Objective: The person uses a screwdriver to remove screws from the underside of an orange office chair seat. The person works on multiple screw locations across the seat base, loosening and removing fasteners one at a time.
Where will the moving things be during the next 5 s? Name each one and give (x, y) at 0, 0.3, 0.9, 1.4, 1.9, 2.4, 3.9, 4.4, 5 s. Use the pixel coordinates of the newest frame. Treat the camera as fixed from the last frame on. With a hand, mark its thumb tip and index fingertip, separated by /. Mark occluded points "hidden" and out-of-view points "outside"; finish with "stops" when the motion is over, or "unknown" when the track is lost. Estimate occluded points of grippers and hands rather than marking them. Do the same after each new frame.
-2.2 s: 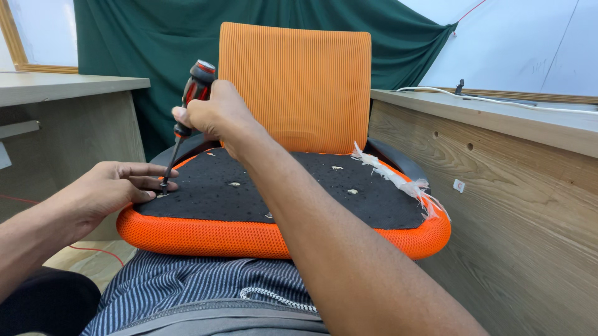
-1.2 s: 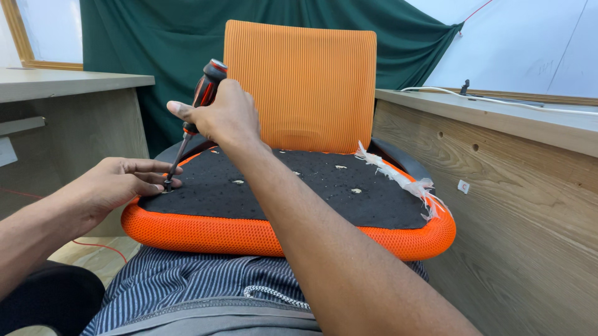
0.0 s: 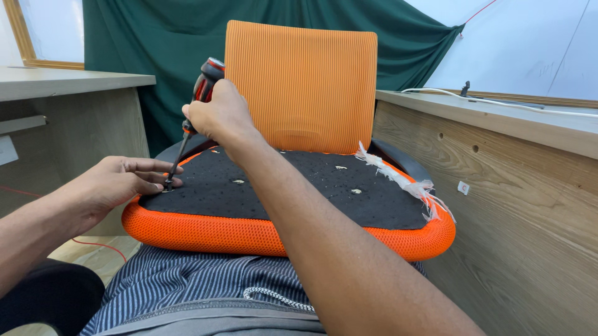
left hand: (159, 185)/(175, 173) (155, 187)/(174, 174) (148, 185)/(165, 176) (148, 191)/(165, 177) (145, 195)/(165, 179) (148, 189)/(165, 177) (144, 192)/(164, 178) (145, 194)/(164, 178) (141, 189)/(167, 173)
right hand: (185, 106)/(200, 98) (186, 103)/(195, 102) (191, 105)/(213, 100) (179, 104)/(208, 98) (184, 104)/(211, 115) (177, 103)/(207, 108) (181, 84)/(192, 90) (186, 86)/(193, 94) (191, 87)/(212, 73)

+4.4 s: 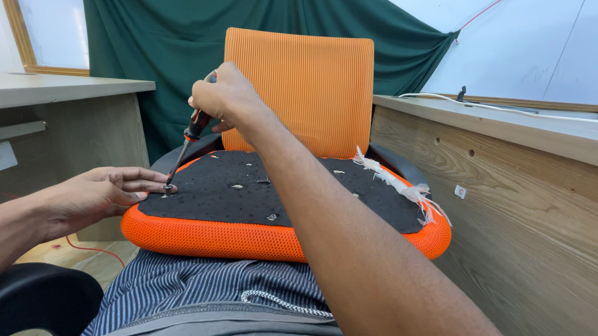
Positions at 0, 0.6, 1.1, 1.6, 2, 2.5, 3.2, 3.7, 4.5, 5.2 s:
left hand: (146, 199)/(165, 183) (143, 194)/(168, 179) (145, 193)/(167, 181) (150, 192)/(172, 181) (155, 192)/(172, 177) stops
right hand: (188, 92)/(195, 101) (193, 93)/(214, 80) (185, 89)/(200, 82) (173, 96)/(196, 105) (181, 115)/(203, 112) (187, 119)/(211, 125) (185, 119)/(207, 110) (178, 116)/(207, 123) (181, 114)/(208, 106) (192, 108)/(194, 107)

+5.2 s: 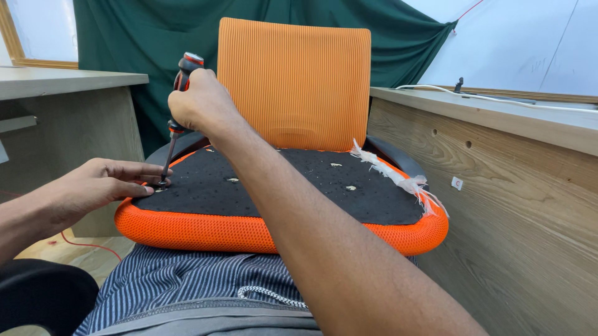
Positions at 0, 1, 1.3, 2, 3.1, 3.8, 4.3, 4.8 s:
red and black screwdriver: (180, 105) (184, 107) (184, 107) (171, 106) stops
left hand: (149, 188)/(162, 175) (154, 187)/(168, 178) (156, 187)/(168, 175) (165, 169)/(161, 156) (167, 166)/(174, 166) (163, 167)/(172, 162) (171, 168)/(168, 164) (169, 166)/(163, 172)
right hand: (182, 100)/(184, 99) (179, 110)/(183, 100) (169, 107)/(196, 103) (154, 95)/(190, 87) (158, 111)/(177, 114) (159, 120)/(176, 116) (155, 121)/(178, 119) (147, 109)/(172, 107)

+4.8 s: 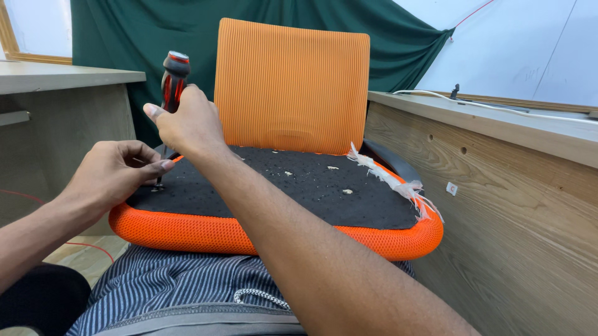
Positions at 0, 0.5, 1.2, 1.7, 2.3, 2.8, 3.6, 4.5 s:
red and black screwdriver: (169, 106) (168, 106) (176, 109) (165, 109) (156, 106) (165, 108) (167, 110) (173, 109)
left hand: (167, 166)/(162, 172) (171, 163)/(164, 167) (170, 164)/(164, 162) (162, 163)/(169, 162) (161, 163)/(170, 161) (166, 163)/(163, 160) (169, 167)/(162, 161) (168, 158)/(177, 166)
right hand: (147, 108)/(173, 107) (152, 111)/(173, 112) (161, 121)/(178, 125) (155, 128)/(168, 135) (155, 122)/(166, 119) (152, 126)/(168, 127) (149, 120)/(167, 126) (158, 116)/(169, 116)

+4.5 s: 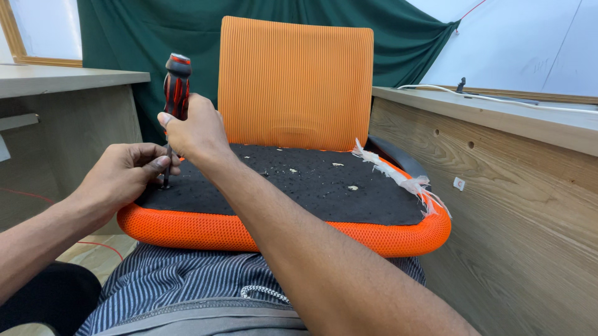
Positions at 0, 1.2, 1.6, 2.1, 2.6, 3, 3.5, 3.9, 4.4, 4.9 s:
red and black screwdriver: (175, 108) (172, 109) (157, 107) (167, 108) (170, 108) (164, 109) (167, 110) (184, 90) (294, 92) (355, 131)
left hand: (170, 157)/(180, 165) (170, 162)/(164, 158) (166, 163)/(168, 157) (168, 163)/(168, 163) (167, 165)/(166, 157) (165, 162)/(170, 156) (166, 170)/(177, 158) (160, 150)/(164, 140) (146, 168)/(161, 169) (150, 173)/(156, 172)
right hand: (160, 115)/(171, 115) (150, 120)/(178, 118) (142, 113)/(141, 106) (151, 122)/(174, 122) (157, 117)/(167, 116) (151, 118)/(164, 112) (157, 123)/(171, 122) (169, 94)/(177, 91) (277, 96)/(288, 95) (342, 128)/(344, 132)

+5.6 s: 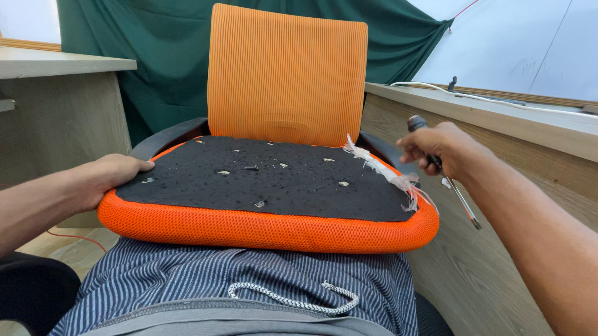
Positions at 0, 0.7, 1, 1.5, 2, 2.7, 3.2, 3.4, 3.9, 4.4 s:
red and black screwdriver: (436, 162) (454, 192) (398, 115) (334, 118) (396, 129) (431, 182) (429, 180) (428, 180) (430, 185) (429, 187)
orange seat cushion with black underside: (270, 188) (268, 201) (269, 198) (269, 198) (269, 198) (261, 197) stops
small dark screw: (250, 168) (250, 168) (250, 168) (256, 175) (177, 144) (200, 155) (356, 190) (359, 186) (355, 181) (358, 187)
left hand: (146, 166)/(140, 181) (147, 180)/(130, 206) (224, 177)/(221, 161) (249, 182)/(256, 173) (172, 148)/(178, 141) (195, 164)/(196, 167) (347, 196)/(347, 189) (345, 189)/(352, 179) stops
right hand: (402, 143)/(408, 150) (404, 196)/(437, 201) (368, 84)/(374, 107) (309, 117)/(312, 134) (370, 127)/(368, 151) (412, 179)/(421, 187) (410, 176)/(416, 189) (410, 178)/(415, 190) (409, 183)/(414, 191) (407, 184)/(414, 192)

